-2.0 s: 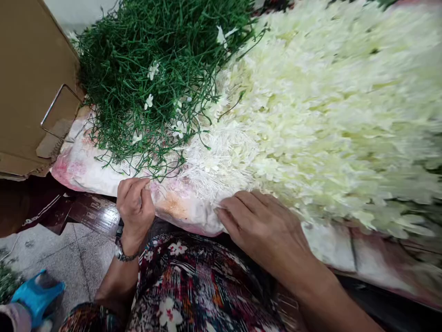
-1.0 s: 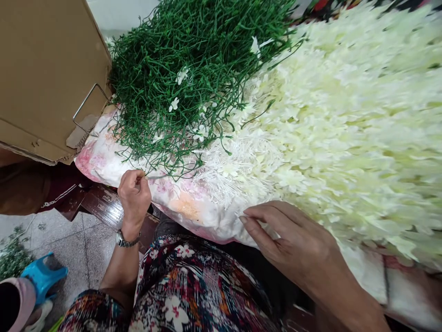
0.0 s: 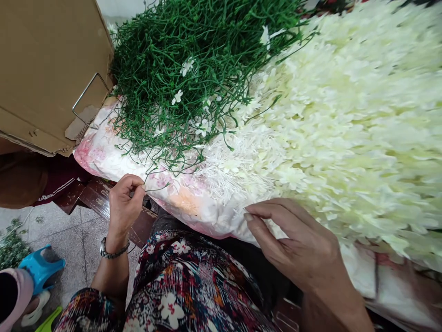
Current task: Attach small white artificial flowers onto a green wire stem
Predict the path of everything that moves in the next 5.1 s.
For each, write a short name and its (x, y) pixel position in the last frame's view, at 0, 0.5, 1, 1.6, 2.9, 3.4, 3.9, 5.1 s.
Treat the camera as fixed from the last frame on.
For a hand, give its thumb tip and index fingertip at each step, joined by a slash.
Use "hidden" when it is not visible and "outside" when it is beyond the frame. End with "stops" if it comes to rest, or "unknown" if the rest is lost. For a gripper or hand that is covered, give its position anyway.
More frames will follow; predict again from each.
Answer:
green wire stem: (153, 188) (231, 213) (233, 232) (250, 239) (288, 201) (289, 211) (278, 219) (265, 229)
small white flower: (247, 215) (252, 244) (281, 266) (271, 246) (319, 224) (327, 233) (319, 237) (321, 248)
thin white stamen: hidden hidden hidden hidden (405, 261) (347, 246) (334, 249) (345, 252)
left hand: (143, 187)/(146, 189) (222, 227)/(234, 219) (246, 237)/(259, 241) (271, 243)/(277, 251) (330, 222)/(317, 216) (334, 233)/(320, 226) (320, 236)/(323, 232) (292, 234)/(310, 236)
right hand: (252, 217)/(249, 215) (254, 246)/(246, 240) (292, 268)/(283, 263) (282, 251)/(273, 244) (378, 260)/(413, 261) (323, 243)/(358, 239) (315, 247)/(346, 244) (331, 252)/(341, 253)

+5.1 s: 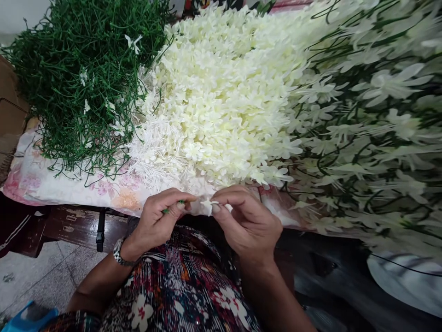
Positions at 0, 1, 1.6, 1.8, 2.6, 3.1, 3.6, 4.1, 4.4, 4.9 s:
green wire stem: (173, 207) (179, 215) (180, 215) (179, 216) (181, 221) (175, 212) (178, 217) (181, 217) (182, 216) (170, 207)
small white flower: (206, 207) (196, 212) (195, 212) (193, 211) (191, 212) (190, 207) (191, 208) (191, 206) (191, 205) (188, 209)
thin white stamen: (217, 204) (202, 210) (200, 211) (198, 211) (195, 210) (197, 209) hidden hidden hidden (196, 210)
left hand: (186, 204)/(200, 200) (186, 211)/(195, 212) (186, 209)/(194, 210) (185, 208)/(192, 211) (181, 211)/(187, 218) (181, 207)/(188, 212) (182, 206)/(188, 213) (182, 205)/(188, 214) (182, 206)/(188, 213) (181, 205)/(185, 212)
right hand: (213, 207)/(213, 206) (202, 214)/(199, 211) (200, 214)/(196, 212) (199, 213)/(196, 212) (196, 211)/(193, 212) (199, 211)/(198, 207) (198, 211)/(192, 210) (197, 208)/(191, 206) (196, 208)/(190, 206) (200, 214)/(199, 205)

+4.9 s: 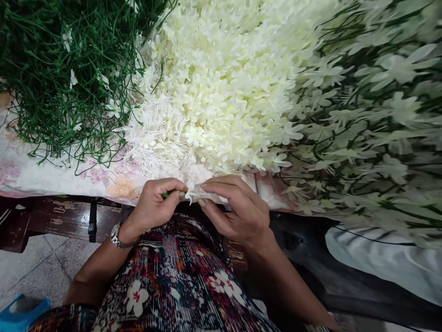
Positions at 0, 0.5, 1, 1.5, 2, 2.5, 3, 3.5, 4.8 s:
green wire stem: (170, 195) (172, 195) (173, 194) (167, 194) (168, 197) (174, 199) (177, 214) (178, 215) (166, 206)
small white flower: (190, 196) (190, 197) (189, 195) (189, 196) (189, 191) (192, 199) (184, 232) (188, 235) (178, 222)
thin white stamen: (199, 196) (200, 197) (202, 197) (203, 198) (200, 211) (197, 225) (193, 239) (196, 239) (186, 229)
left hand: (182, 192)/(186, 199) (186, 195)/(188, 205) (183, 194)/(187, 202) (182, 192)/(187, 197) (181, 190)/(188, 193) (176, 192)/(186, 188) (174, 208)/(192, 189) (176, 214)/(185, 208) (162, 198)/(172, 196)
right hand: (201, 200)/(203, 190) (195, 200)/(192, 198) (194, 198)/(190, 196) (198, 200)/(195, 193) (195, 193)/(191, 194) (198, 202)/(195, 201) (188, 217)/(181, 210) (185, 215)/(183, 215) (200, 167)/(195, 169)

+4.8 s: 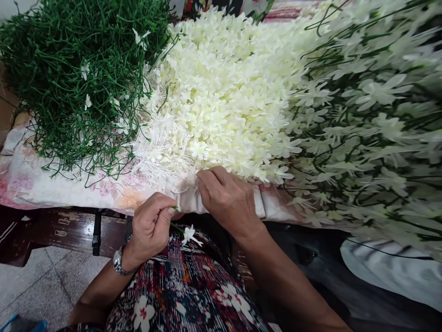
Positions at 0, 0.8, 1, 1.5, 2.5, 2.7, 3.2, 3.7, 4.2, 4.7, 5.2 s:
green wire stem: (175, 218) (170, 211) (169, 213) (161, 208) (166, 205) (164, 204) (164, 210) (190, 215) (196, 209) (195, 217) (191, 209)
small white flower: (189, 234) (179, 237) (179, 239) (173, 229) (175, 230) (173, 230) (169, 246) (198, 254) (200, 258) (199, 259) (193, 254)
small white flower: hidden (196, 207) (193, 208) (177, 195) (188, 197) (188, 197) (204, 199) (203, 217) (203, 213) (205, 216) (199, 210)
thin white stamen: (197, 242) (181, 241) (181, 242) (177, 233) (176, 232) (173, 232) (170, 249) (206, 265) (208, 269) (205, 271) (198, 266)
thin white stamen: hidden hidden hidden (189, 187) (194, 200) (193, 201) (210, 203) (213, 219) (210, 217) (213, 220) (206, 214)
left hand: (171, 210)/(181, 208) (193, 203)/(192, 198) (189, 204)/(188, 209) (174, 195)/(173, 196) (187, 197)/(181, 202) (187, 196)/(184, 201) (183, 200)/(186, 198) (189, 211)/(200, 203) (191, 215)/(201, 204) (196, 214)/(202, 213) (193, 205)/(195, 205)
right hand: (207, 179)/(202, 181) (201, 207)/(199, 207) (198, 209)/(195, 208) (206, 193)/(195, 192) (197, 200)/(197, 198) (195, 203)/(195, 199) (206, 198)/(211, 196) (207, 216)/(210, 215) (207, 216)/(210, 214) (209, 217)/(214, 214) (201, 214)/(205, 210)

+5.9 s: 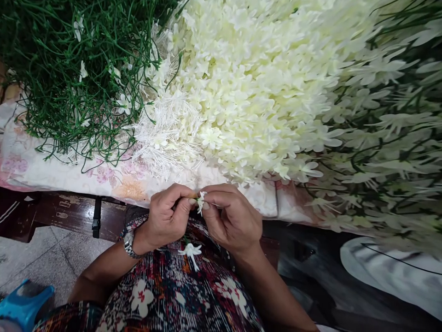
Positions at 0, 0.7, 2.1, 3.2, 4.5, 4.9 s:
small white flower: (190, 251) (179, 252) (178, 251) (174, 249) (183, 251) (187, 249)
thin white stamen: (194, 263) (181, 264) (180, 262) (175, 260) (186, 262) (191, 259)
right hand: (203, 204)/(202, 201) (202, 200)/(201, 200) (205, 199)/(202, 200) (208, 201)/(201, 199) (211, 203)/(205, 209) (210, 203)/(206, 209)

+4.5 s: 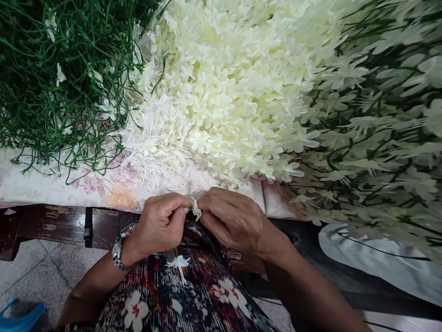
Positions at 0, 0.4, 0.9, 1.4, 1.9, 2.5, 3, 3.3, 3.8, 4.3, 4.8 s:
green wire stem: (186, 210) (189, 210) (190, 210) (171, 228) (175, 215) (178, 209) (178, 236) (182, 215) (185, 210) (182, 206) (180, 210)
small white flower: (179, 263) (183, 260) (189, 256) (172, 261) (169, 256) (177, 257) (195, 255) (188, 228) stops
small white flower: (195, 208) (196, 209) (195, 208) (191, 211) (189, 207) (187, 202) (194, 205) (191, 209) (193, 210) (190, 205) (189, 209)
thin white stamen: (182, 275) (187, 271) (195, 267) (173, 271) (171, 267) (182, 269) (204, 266) hidden hidden hidden hidden
left hand: (185, 207)/(192, 213) (187, 206)/(193, 213) (187, 205)/(191, 215) (184, 210)/(186, 212) (182, 206)/(184, 215) (180, 202)/(183, 212) (189, 206)/(192, 216) (186, 211)/(188, 215) (184, 209)/(189, 216) (181, 205)/(188, 214) (182, 209)/(184, 213)
right hand: (204, 210)/(199, 216) (202, 210)/(199, 216) (204, 209)/(202, 217) (197, 216)/(195, 218) (196, 210)/(192, 214) (192, 206)/(187, 208) (200, 208)/(194, 211) (203, 213)/(200, 208) (200, 212)/(194, 212) (197, 206)/(190, 208) (200, 216)/(195, 213)

